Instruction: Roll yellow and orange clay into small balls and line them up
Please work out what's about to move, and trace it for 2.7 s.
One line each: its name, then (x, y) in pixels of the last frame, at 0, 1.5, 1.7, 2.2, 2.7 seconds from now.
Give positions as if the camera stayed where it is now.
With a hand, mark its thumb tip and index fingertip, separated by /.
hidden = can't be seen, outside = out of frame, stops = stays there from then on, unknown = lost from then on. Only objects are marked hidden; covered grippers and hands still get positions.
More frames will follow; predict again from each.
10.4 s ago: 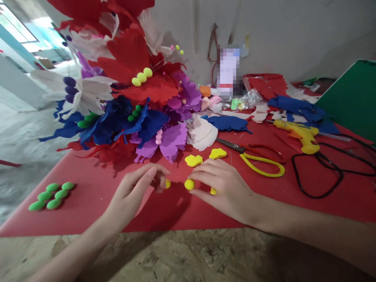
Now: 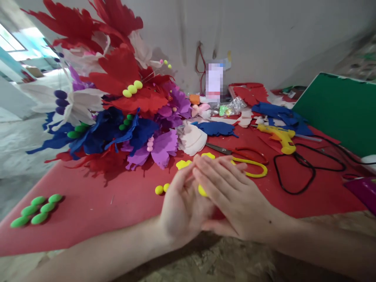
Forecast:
yellow clay ball: (203, 190) (176, 185) stops
left hand: (199, 162)/(237, 161) (169, 197)/(168, 185) (167, 194)/(167, 188) (168, 195)/(167, 185) (178, 196)/(172, 186)
right hand: (195, 223)/(187, 174) (178, 188)/(175, 186) (177, 189)/(174, 189) (175, 189)/(174, 186) (209, 190)/(205, 195)

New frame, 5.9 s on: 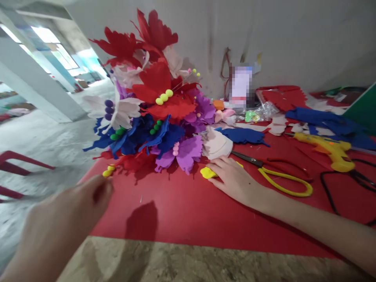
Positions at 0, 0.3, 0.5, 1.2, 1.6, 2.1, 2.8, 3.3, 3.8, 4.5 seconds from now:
yellow clay lump: (207, 172) (207, 172) (207, 172) (207, 172) (208, 174) (208, 167) (237, 214) (237, 228) (208, 216) hidden
small yellow clay piece: hidden hidden hidden hidden hidden hidden hidden hidden (260, 203) (253, 200)
right hand: (212, 176)/(207, 170) (196, 197)/(190, 191) (191, 217)/(183, 214) (198, 214)/(190, 216) (216, 177)/(210, 171) (210, 172)/(209, 167) (241, 217)/(237, 212) (246, 226)/(250, 239) (249, 204)/(243, 209) (250, 208)/(233, 183)

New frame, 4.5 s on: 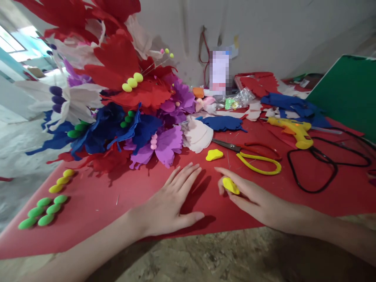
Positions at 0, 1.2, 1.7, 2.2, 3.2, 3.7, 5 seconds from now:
yellow clay lump: hidden hidden (179, 198) (179, 198) (179, 198) (179, 198) (181, 207)
small yellow clay piece: (230, 186) (227, 205) (241, 174) (242, 170) (213, 204) stops
left hand: (207, 217)/(202, 170) (229, 210)/(213, 209) (215, 212)/(229, 202) (239, 252)/(231, 192) (186, 207)/(191, 178) (186, 209)/(193, 177) (191, 212)/(191, 220)
right hand: (228, 194)/(213, 172) (215, 212)/(225, 224) (230, 178)/(224, 182) (233, 169)/(231, 175) (207, 237)/(202, 189) (232, 199)/(214, 189) (188, 197)/(198, 210)

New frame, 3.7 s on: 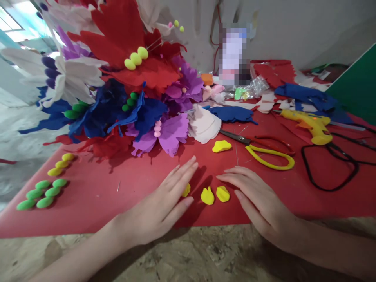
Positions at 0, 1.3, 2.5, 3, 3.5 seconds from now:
yellow clay lump: (186, 190) (188, 195) (180, 190) (165, 178) hidden
left hand: (190, 199)/(199, 166) (197, 202)/(196, 211) (185, 196)/(199, 187) (175, 176)/(180, 184) (186, 192)/(198, 169)
right hand: (241, 191)/(221, 180) (194, 186)/(205, 201) (223, 163)/(211, 167) (235, 201)/(208, 189) (226, 218)/(215, 185)

